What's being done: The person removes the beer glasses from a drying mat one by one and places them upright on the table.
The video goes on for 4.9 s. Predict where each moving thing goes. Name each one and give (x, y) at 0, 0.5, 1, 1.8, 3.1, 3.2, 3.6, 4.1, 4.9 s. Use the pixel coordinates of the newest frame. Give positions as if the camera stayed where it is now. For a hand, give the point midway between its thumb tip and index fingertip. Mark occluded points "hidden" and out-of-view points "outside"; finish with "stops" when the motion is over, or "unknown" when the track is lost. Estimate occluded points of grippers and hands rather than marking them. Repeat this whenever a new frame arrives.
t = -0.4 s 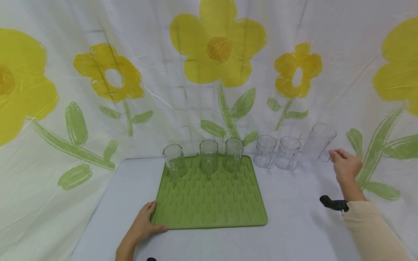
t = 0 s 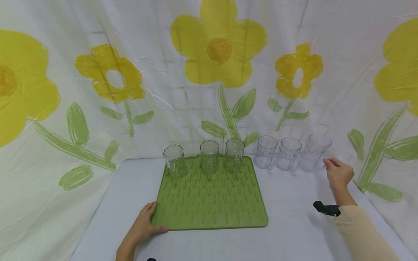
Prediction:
right hand: (323, 158) (315, 162) (314, 165) (292, 168) (234, 164) (233, 164) (230, 165) (233, 163) (241, 161)

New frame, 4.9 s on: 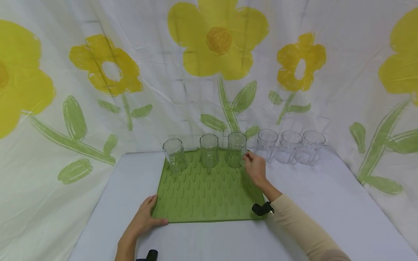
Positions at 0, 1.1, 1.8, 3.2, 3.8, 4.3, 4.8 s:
clear glass beer mug: (236, 149) (236, 152) (237, 155) (233, 161) (232, 160) stops
right hand: (241, 156) (247, 156) (250, 159) (248, 166) stops

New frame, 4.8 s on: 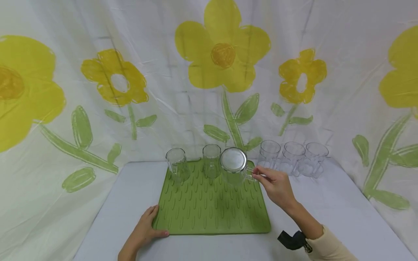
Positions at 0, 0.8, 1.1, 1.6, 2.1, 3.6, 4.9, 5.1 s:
clear glass beer mug: (234, 167) (233, 168) (231, 170) (229, 172) (230, 173) (231, 173) (225, 177) (224, 177)
right hand: (251, 175) (251, 177) (250, 179) (248, 180) (248, 181) (248, 182) (244, 187) (244, 188)

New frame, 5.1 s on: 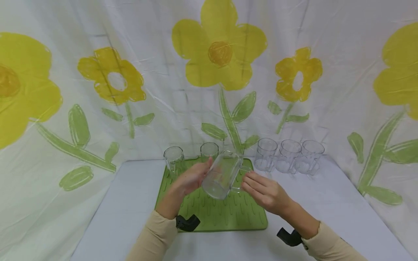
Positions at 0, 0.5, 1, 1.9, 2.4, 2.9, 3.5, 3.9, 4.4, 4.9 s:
clear glass beer mug: (221, 175) (221, 176) (222, 174) (221, 174) (223, 176) (223, 180) (225, 184) (227, 185) (229, 187) (230, 187)
left hand: (214, 163) (219, 168) (219, 168) (217, 169) (218, 170) (218, 173) (219, 177) (222, 182) (222, 185) (223, 186)
right hand: (240, 185) (239, 187) (239, 187) (237, 189) (240, 185) (244, 177) (247, 173) (246, 174) (248, 176) (248, 180)

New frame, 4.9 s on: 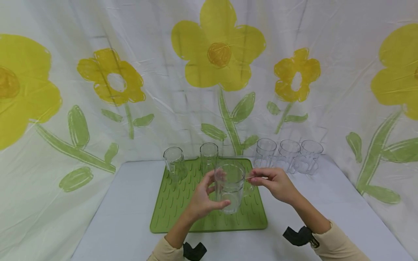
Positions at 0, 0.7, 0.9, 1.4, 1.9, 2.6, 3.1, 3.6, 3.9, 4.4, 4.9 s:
clear glass beer mug: (230, 187) (231, 187) (231, 187) (238, 182) (246, 177) (257, 172) (265, 172) (272, 174) (275, 176) stops
left hand: (223, 186) (224, 186) (224, 186) (222, 187) (214, 192) (194, 196) (181, 201) (167, 203) (163, 208) (160, 216) (159, 219)
right hand: (248, 180) (251, 181) (251, 181) (257, 178) (265, 178) (275, 177) (282, 177) (289, 181) (290, 184) (289, 187) (286, 189)

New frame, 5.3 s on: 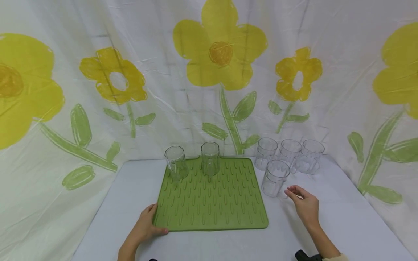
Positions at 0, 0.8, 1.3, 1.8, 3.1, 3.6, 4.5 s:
right hand: (285, 190) (281, 176) (259, 167) (232, 163) (205, 169) (213, 166) (217, 165)

